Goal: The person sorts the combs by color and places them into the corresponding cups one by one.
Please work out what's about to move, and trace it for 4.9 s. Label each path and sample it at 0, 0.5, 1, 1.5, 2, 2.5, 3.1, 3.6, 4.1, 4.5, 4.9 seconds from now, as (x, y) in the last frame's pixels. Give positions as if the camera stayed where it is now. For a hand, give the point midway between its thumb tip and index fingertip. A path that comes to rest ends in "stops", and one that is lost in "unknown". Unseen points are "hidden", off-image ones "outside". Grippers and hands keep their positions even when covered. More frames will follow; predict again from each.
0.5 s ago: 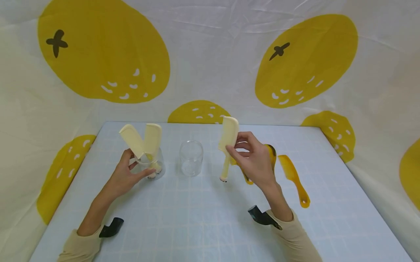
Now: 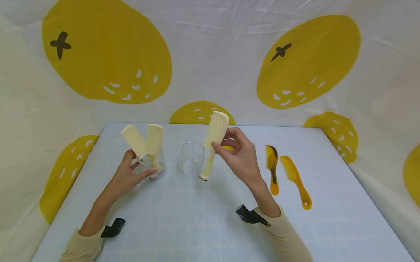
cream comb: (213, 143) (203, 135) (188, 127) (170, 128) (159, 136) (154, 144) (152, 148) (149, 151) stops
left hand: (146, 161) (146, 161) (147, 161) (147, 160) (147, 160) (146, 160) (146, 160) (146, 160) (147, 163) (142, 167) (141, 175)
right hand: (216, 141) (205, 132) (191, 125) (172, 126) (160, 134) (154, 142) (151, 148) (155, 146) (167, 146) (175, 149) (186, 149)

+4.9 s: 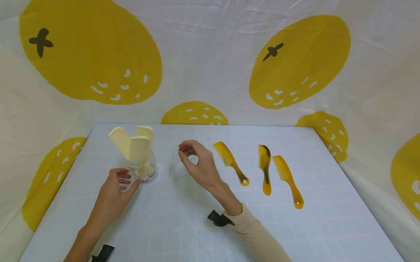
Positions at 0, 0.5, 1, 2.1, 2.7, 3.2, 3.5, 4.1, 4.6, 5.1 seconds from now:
yellow comb with dark-marked handle: (230, 162) (230, 162) (230, 162) (229, 159) (229, 159) (230, 160) (229, 160) (229, 159) (228, 153) (229, 145)
left hand: (131, 178) (148, 182) (168, 178) (180, 162) (184, 159) (188, 161) stops
right hand: (177, 151) (192, 152) (208, 151) (223, 147) (223, 151) (223, 152) (223, 153) (226, 147) (227, 141) (233, 135)

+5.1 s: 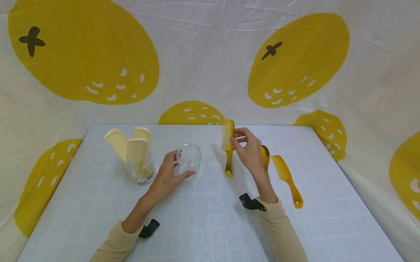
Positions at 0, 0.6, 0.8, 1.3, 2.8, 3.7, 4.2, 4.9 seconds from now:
yellow comb with dark-marked handle: (228, 146) (234, 133) (235, 130) (237, 125) (205, 139) (194, 148) stops
right hand: (232, 135) (240, 128) (244, 126) (248, 122) (214, 137) (200, 147) (199, 146) (212, 143)

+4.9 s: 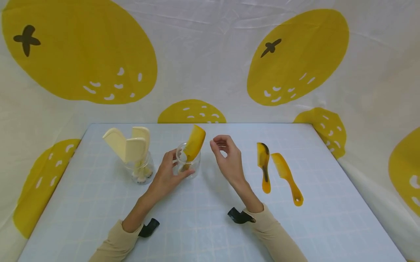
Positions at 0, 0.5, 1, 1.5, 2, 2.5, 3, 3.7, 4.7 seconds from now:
yellow comb with black-streaked spine: (264, 166) (264, 166) (264, 166) (264, 166) (263, 167) (263, 167) (264, 166) (262, 158) (253, 151)
right hand: (212, 142) (233, 140) (248, 141) (260, 142) (266, 147) (265, 152) (264, 151) (268, 140) (263, 137)

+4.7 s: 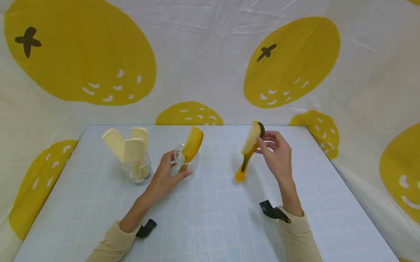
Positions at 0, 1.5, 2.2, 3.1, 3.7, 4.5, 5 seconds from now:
yellow comb with black-streaked spine: (250, 149) (229, 130) (202, 135) (192, 148) stops
right hand: (260, 137) (247, 124) (216, 128) (198, 138) (209, 140) (246, 141) (267, 145)

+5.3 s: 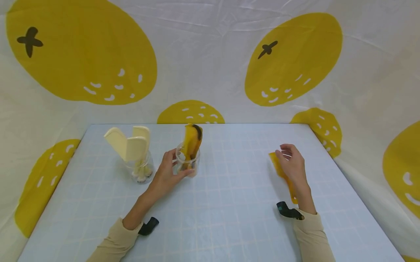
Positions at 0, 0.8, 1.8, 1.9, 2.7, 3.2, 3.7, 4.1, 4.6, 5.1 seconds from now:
plain yellow comb: (283, 175) (284, 175) (283, 173) (283, 172) (272, 162) (264, 158) (252, 150) (243, 145) (231, 140) (214, 128)
right hand: (280, 149) (284, 159) (282, 157) (281, 156) (279, 146) (272, 145) (265, 138) (259, 131) (251, 125) (240, 115)

